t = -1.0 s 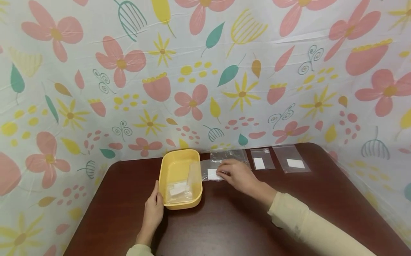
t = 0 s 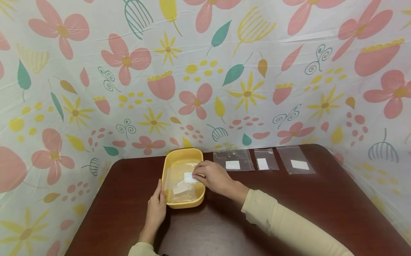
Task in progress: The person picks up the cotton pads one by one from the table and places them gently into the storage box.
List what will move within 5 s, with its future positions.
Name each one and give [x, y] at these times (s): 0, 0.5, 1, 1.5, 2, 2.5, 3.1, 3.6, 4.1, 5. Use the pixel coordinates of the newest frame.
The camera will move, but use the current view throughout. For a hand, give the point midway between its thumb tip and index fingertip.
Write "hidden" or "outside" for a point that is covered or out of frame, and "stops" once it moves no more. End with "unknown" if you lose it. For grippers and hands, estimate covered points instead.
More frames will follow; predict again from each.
clear zip bag with white cotton pad: [182, 177] [181, 184] [180, 191] [181, 190] stops
right hand: [199, 178] [197, 185] [199, 192] [202, 193] [199, 191] [208, 183] [250, 178] [277, 185] [281, 182] [289, 165]

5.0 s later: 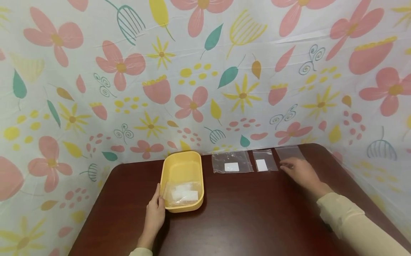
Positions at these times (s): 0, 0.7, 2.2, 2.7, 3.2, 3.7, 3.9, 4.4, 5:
long clear zip bag with white cotton pad: [291, 155] [292, 157] [289, 157] [288, 158] [287, 154] [286, 150] [287, 148] [287, 148] [281, 151]
right hand: [287, 165] [292, 165] [294, 169] [295, 170] [299, 160] [300, 148] [300, 145] [302, 140] [295, 144]

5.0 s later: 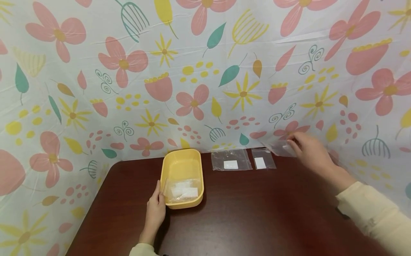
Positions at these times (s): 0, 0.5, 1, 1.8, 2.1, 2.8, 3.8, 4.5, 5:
long clear zip bag with white cotton pad: [281, 147] [263, 150] [228, 152] [189, 154] [185, 156] [180, 171] [176, 183] [177, 182] [182, 181]
right hand: [293, 142] [273, 145] [241, 146] [200, 149] [196, 150] [189, 166] [184, 192] [184, 191] [200, 182]

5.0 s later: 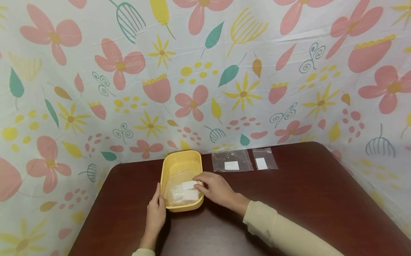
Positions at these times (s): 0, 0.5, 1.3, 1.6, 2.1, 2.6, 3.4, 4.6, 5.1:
right hand: [200, 184] [236, 185] [273, 189] [271, 184] [268, 171] [271, 163] [270, 166] stops

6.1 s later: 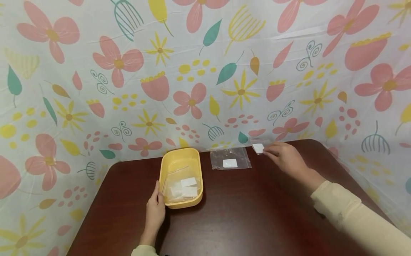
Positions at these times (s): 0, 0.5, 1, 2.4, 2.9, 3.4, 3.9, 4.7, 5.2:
small clear zip bag with white cotton pad: [261, 146] [261, 139] [261, 138] [229, 148] [220, 152] [210, 157] [203, 160] [189, 168] [185, 170]
right hand: [270, 153] [272, 147] [272, 147] [241, 154] [231, 158] [222, 163] [214, 167] [199, 174] [196, 176]

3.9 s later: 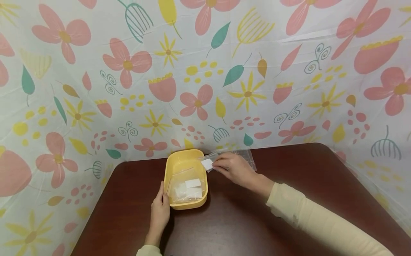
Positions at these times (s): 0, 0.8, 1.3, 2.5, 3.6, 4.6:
small clear zip bag with white cotton pad: [208, 161] [194, 169] [190, 171] [186, 182] stops
right hand: [220, 168] [205, 176] [201, 178] [198, 193] [209, 183] [262, 182]

